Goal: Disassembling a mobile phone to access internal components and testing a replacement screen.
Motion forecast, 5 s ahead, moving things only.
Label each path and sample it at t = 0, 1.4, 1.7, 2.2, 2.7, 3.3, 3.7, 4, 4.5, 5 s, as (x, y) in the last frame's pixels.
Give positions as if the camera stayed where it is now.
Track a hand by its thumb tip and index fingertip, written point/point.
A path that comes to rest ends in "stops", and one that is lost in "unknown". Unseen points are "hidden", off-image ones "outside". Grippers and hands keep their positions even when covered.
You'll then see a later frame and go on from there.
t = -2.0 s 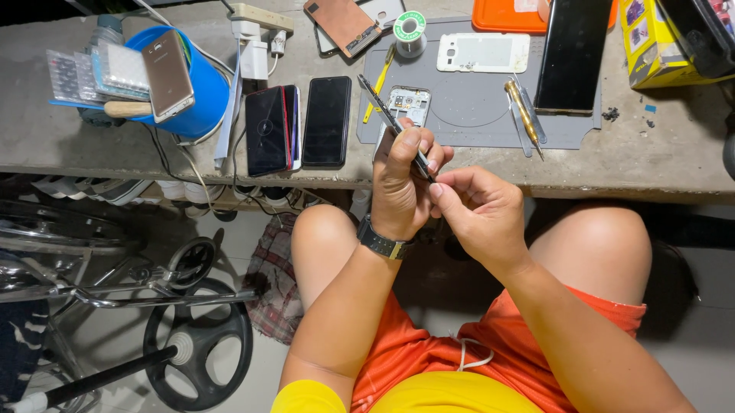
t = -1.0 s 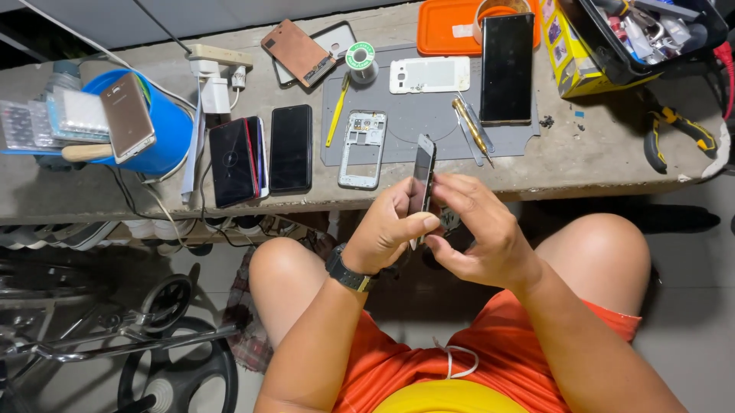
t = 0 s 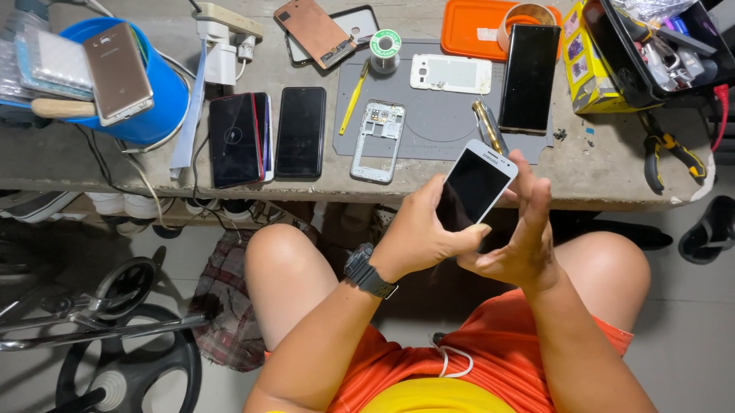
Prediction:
white Samsung phone with open back: (472, 193) (469, 188) (470, 189) (466, 186) (465, 192) (476, 223) (475, 224) (466, 220) (462, 220) (476, 231)
left hand: (482, 226)/(462, 203) (482, 210)/(456, 179) (483, 208)/(458, 181) (481, 209)/(455, 177) (475, 213)/(453, 184) (492, 262)/(485, 230) (487, 270)/(478, 236) (464, 264)/(475, 236) (447, 256)/(472, 235) (463, 272)/(486, 250)
right hand: (467, 226)/(549, 179) (514, 195)/(495, 187) (507, 198)/(489, 191) (501, 193)/(483, 190) (505, 196)/(483, 194) (537, 192)/(510, 181) (526, 195)/(508, 181) (516, 187)/(504, 172) (517, 175)/(499, 161) (501, 182)/(492, 184)

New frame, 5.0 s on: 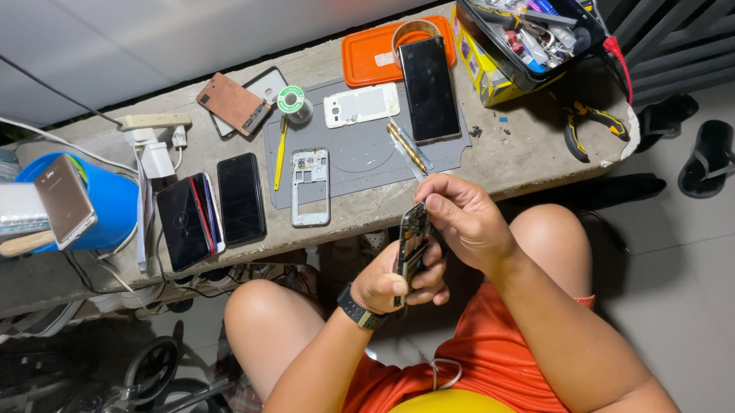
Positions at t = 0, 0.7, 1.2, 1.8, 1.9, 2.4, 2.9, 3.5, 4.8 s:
white Samsung phone with open back: (411, 249) (386, 208) (376, 199) stops
left hand: (403, 293)/(428, 264) (401, 228)/(369, 203) (397, 216)/(368, 211) stops
right hand: (429, 193)/(423, 196) (428, 208)/(413, 210) (422, 199)/(410, 201) (425, 197)/(414, 202) (424, 198)/(413, 202) (425, 200)/(415, 204) (423, 200)/(413, 203) (420, 201)/(408, 203) (417, 204)/(406, 207)

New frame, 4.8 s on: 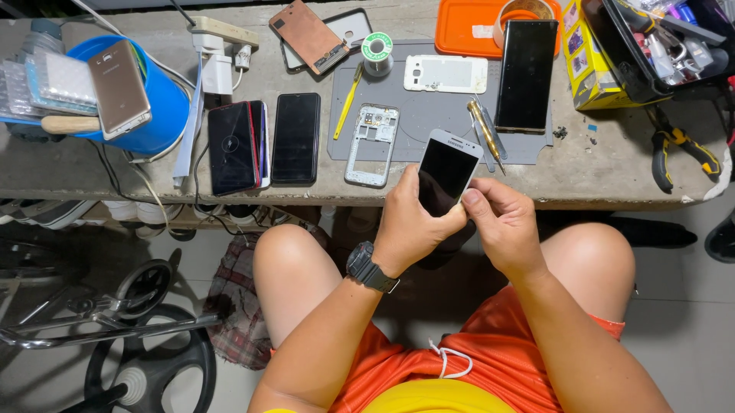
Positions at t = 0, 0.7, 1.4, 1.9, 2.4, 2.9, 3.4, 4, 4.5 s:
white Samsung phone with open back: (446, 178) (446, 178) (445, 178) (446, 178) (446, 179) (439, 177) (420, 176) (409, 195) (405, 199)
left hand: (464, 199)/(434, 187) (467, 201)/(436, 187) (462, 200)/(432, 188) (466, 200)/(434, 189) (466, 202)/(434, 187) (454, 199)/(436, 190) (421, 193)/(440, 186) (390, 228)/(428, 204) (383, 237)/(422, 210)
right hand: (478, 191)/(465, 191) (478, 191)/(465, 189) (477, 191)/(464, 191) (479, 192)/(466, 195) (476, 190)/(464, 195) (477, 190)/(462, 187) (444, 214)/(441, 192) (412, 258)/(417, 220) (411, 261)/(414, 229)

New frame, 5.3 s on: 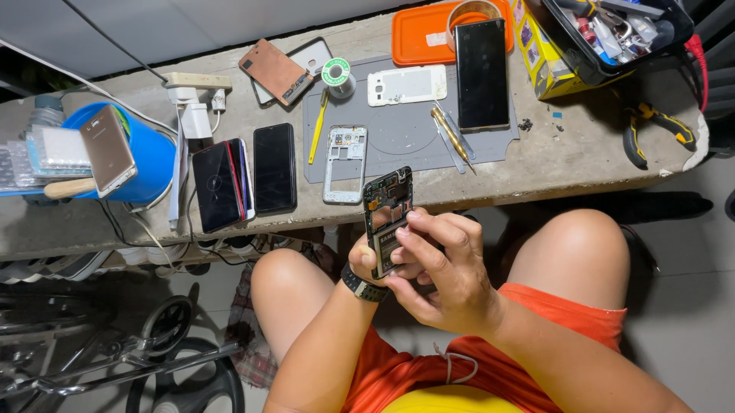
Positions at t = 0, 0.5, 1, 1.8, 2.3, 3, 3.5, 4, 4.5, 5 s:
white Samsung phone with open back: (389, 220) (395, 209) (392, 212) (389, 224) (390, 235) (393, 231) (404, 217) (430, 203) (434, 201) (353, 172)
left hand: (372, 266)/(412, 230) (377, 270)/(417, 238) (365, 292)/(399, 269) (364, 301)/(399, 282) (365, 282)/(403, 260) (371, 271)/(413, 254) (401, 259)/(428, 238) (439, 245)/(427, 221) (437, 241)/(425, 215) (380, 197)/(356, 191)
right hand: (390, 277)/(398, 232) (390, 262)/(403, 212) (388, 264)/(401, 216) (383, 271)/(393, 226) (376, 277)/(394, 248) (383, 275)/(398, 245) (392, 273)/(407, 222) (429, 244)/(436, 205) (440, 233)/(440, 205) (385, 231)/(389, 198)

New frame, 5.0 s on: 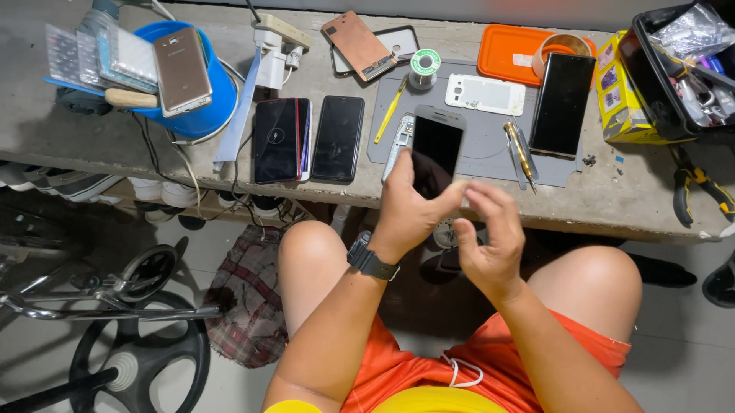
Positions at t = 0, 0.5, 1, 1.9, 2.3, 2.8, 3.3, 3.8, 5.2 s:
white Samsung phone with open back: (435, 155) (415, 152) (423, 155) (419, 154) (420, 156) (423, 157) (472, 182) (484, 195) (419, 165)
left hand: (457, 185)/(430, 175) (443, 175)/(419, 171) (452, 177)/(423, 173) (452, 177)/(425, 172) (450, 174)/(423, 172) (451, 177)/(423, 172) (487, 210)/(469, 195) (492, 220)/(475, 187) (428, 174)/(439, 157)
right hand: (456, 218)/(467, 189) (424, 220)/(421, 224) (431, 213)/(429, 225) (429, 212)/(428, 227) (428, 213)/(430, 228) (448, 215)/(435, 222) (514, 197)/(504, 187) (517, 198)/(507, 195) (432, 228)/(437, 219)

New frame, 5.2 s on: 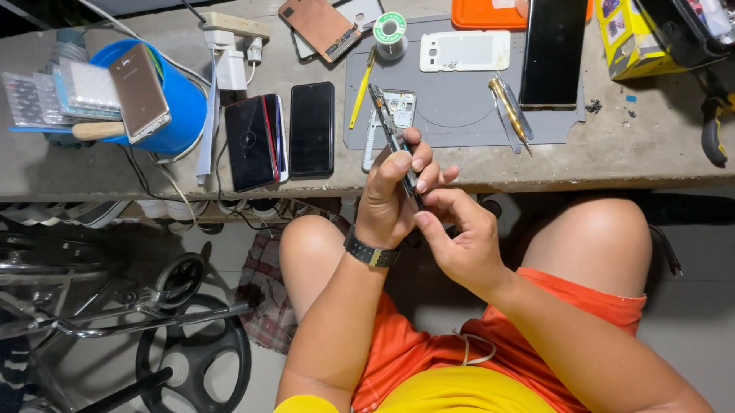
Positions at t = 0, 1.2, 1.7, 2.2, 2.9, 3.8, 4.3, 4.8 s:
white Samsung phone with open back: (395, 147) (429, 155) (448, 169) (468, 179) (475, 198) (487, 195) (492, 197) (466, 160)
black charging cable: hidden (422, 237) (434, 243) (446, 254) (442, 266) (453, 261) (455, 265) hidden
left hand: (405, 156)/(417, 135) (437, 169)/(461, 151) (439, 192)/(472, 173) (460, 201)/(484, 194) (450, 221)/(485, 215) (471, 224)/(504, 212) (507, 239)/(505, 220) (489, 201)/(466, 176)
right hand: (420, 213)/(425, 202) (484, 184)/(479, 173) (444, 215)/(457, 162) (474, 214)/(482, 172) (462, 235)/(483, 191) (484, 223)/(498, 189) (485, 241)/(509, 198) (486, 217)/(506, 169)

